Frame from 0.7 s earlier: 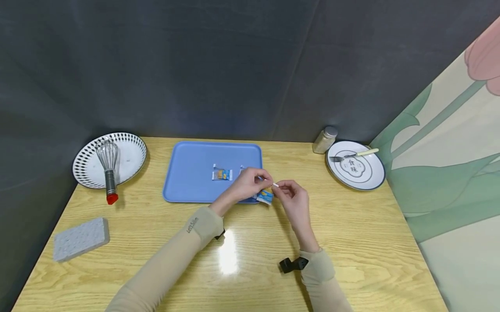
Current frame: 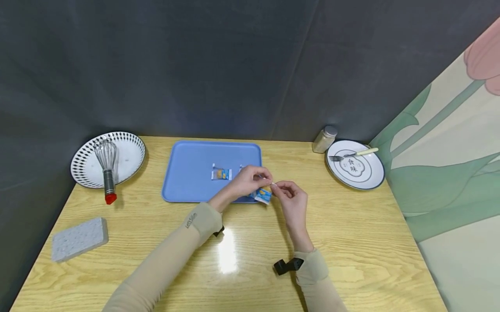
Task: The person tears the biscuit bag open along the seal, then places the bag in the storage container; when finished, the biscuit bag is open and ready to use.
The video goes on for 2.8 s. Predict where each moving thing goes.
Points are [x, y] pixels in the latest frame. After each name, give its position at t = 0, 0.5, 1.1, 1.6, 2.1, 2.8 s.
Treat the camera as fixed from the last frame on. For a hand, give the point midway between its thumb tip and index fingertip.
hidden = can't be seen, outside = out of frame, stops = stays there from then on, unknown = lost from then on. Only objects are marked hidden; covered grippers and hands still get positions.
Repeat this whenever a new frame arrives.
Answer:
small blue and orange biscuit packet: [264, 193] [263, 195] [262, 191] [259, 186] [254, 181] [232, 182]
left hand: [278, 182] [276, 185] [274, 180] [271, 174] [262, 167] [230, 178]
right hand: [280, 185] [277, 187] [275, 184] [268, 191] [270, 181] [247, 181]

